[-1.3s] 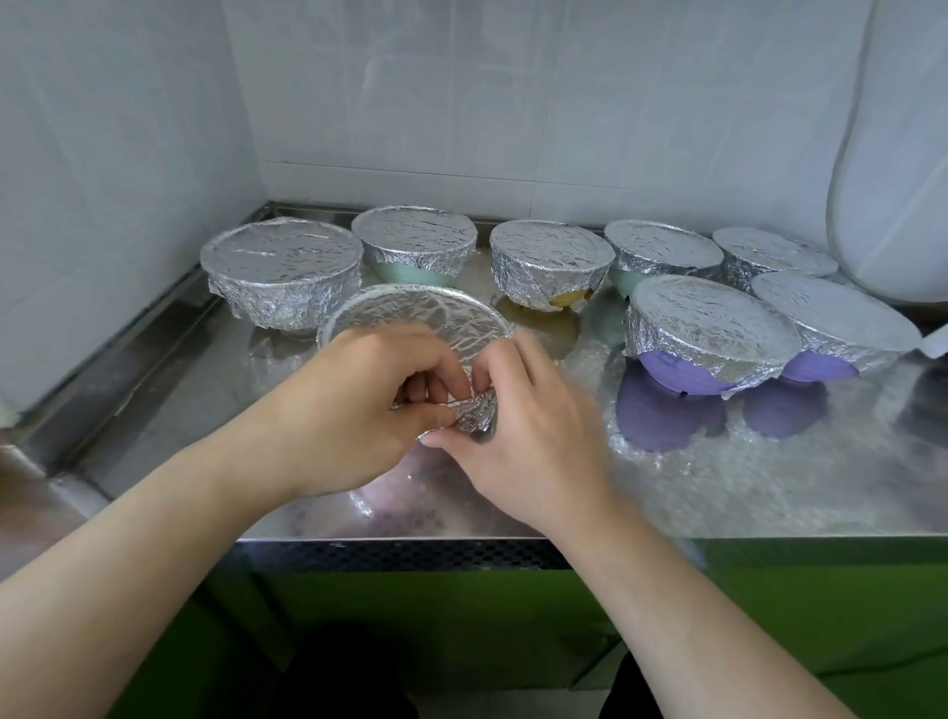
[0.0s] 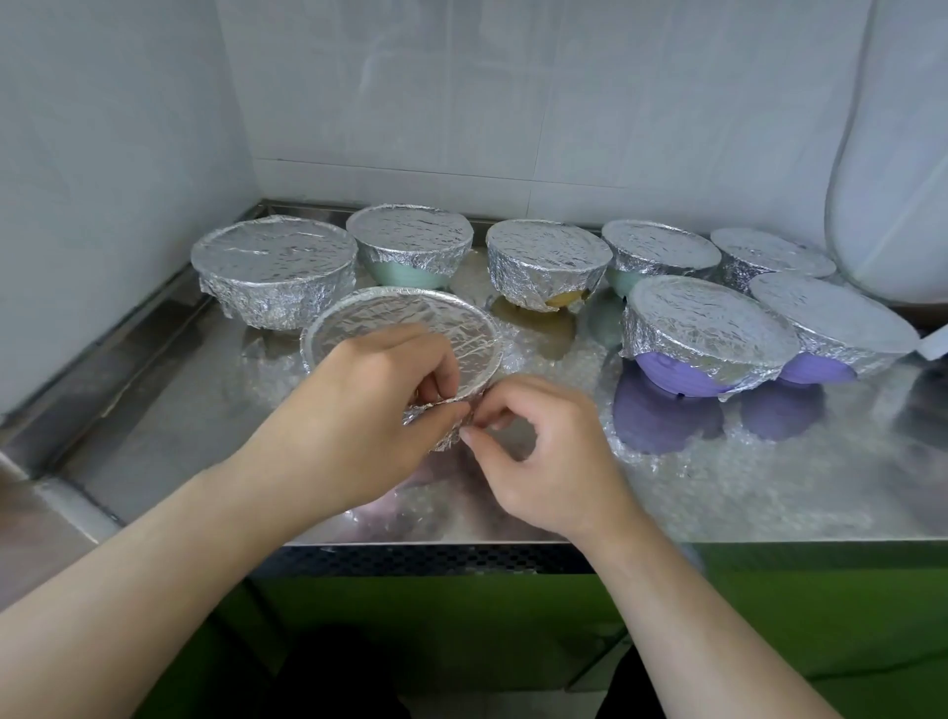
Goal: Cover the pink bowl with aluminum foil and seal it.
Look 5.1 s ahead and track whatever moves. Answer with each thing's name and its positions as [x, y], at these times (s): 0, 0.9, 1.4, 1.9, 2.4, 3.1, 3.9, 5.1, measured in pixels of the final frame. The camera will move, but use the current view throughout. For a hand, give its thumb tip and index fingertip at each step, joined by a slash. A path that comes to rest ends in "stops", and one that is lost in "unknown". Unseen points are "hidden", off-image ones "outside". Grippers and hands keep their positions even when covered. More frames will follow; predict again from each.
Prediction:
foil-covered pink bowl: [403, 360] [421, 371] [426, 369] [424, 359] [429, 358] [455, 370] [459, 377] [433, 380]
left hand: [457, 410]/[442, 401] [477, 422]/[457, 419] [454, 441]/[441, 412] [416, 435]/[423, 395] [453, 443]/[356, 269] [492, 465]/[380, 311] [377, 300]/[375, 302] [357, 344]/[366, 322]
right hand: [468, 429]/[483, 427] [495, 407]/[484, 396] [539, 392]/[533, 355] [481, 408]/[493, 387] [478, 410]/[529, 330] [556, 358]/[530, 317] [554, 323]/[519, 314] [545, 326]/[512, 323]

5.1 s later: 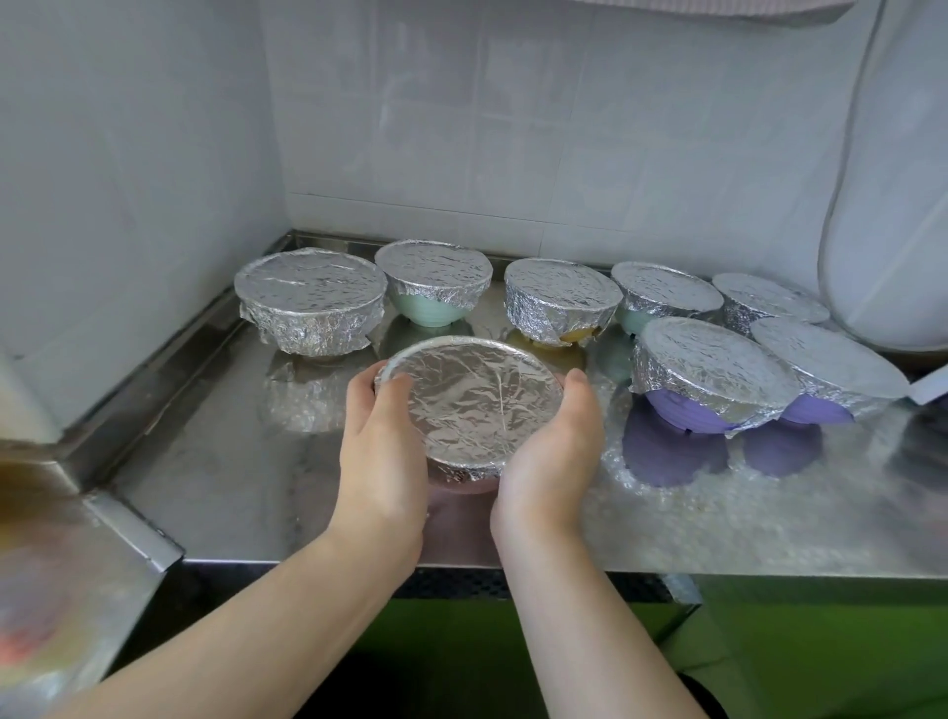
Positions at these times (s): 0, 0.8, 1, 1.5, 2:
left hand: [398, 375]/[406, 354] [386, 347]/[401, 376] [391, 339]/[401, 343] [403, 334]/[415, 325] [402, 329]/[422, 344]
right hand: [573, 365]/[542, 361] [586, 340]/[540, 343] [597, 347]/[570, 332] [571, 356]/[535, 354] [550, 356]/[527, 348]

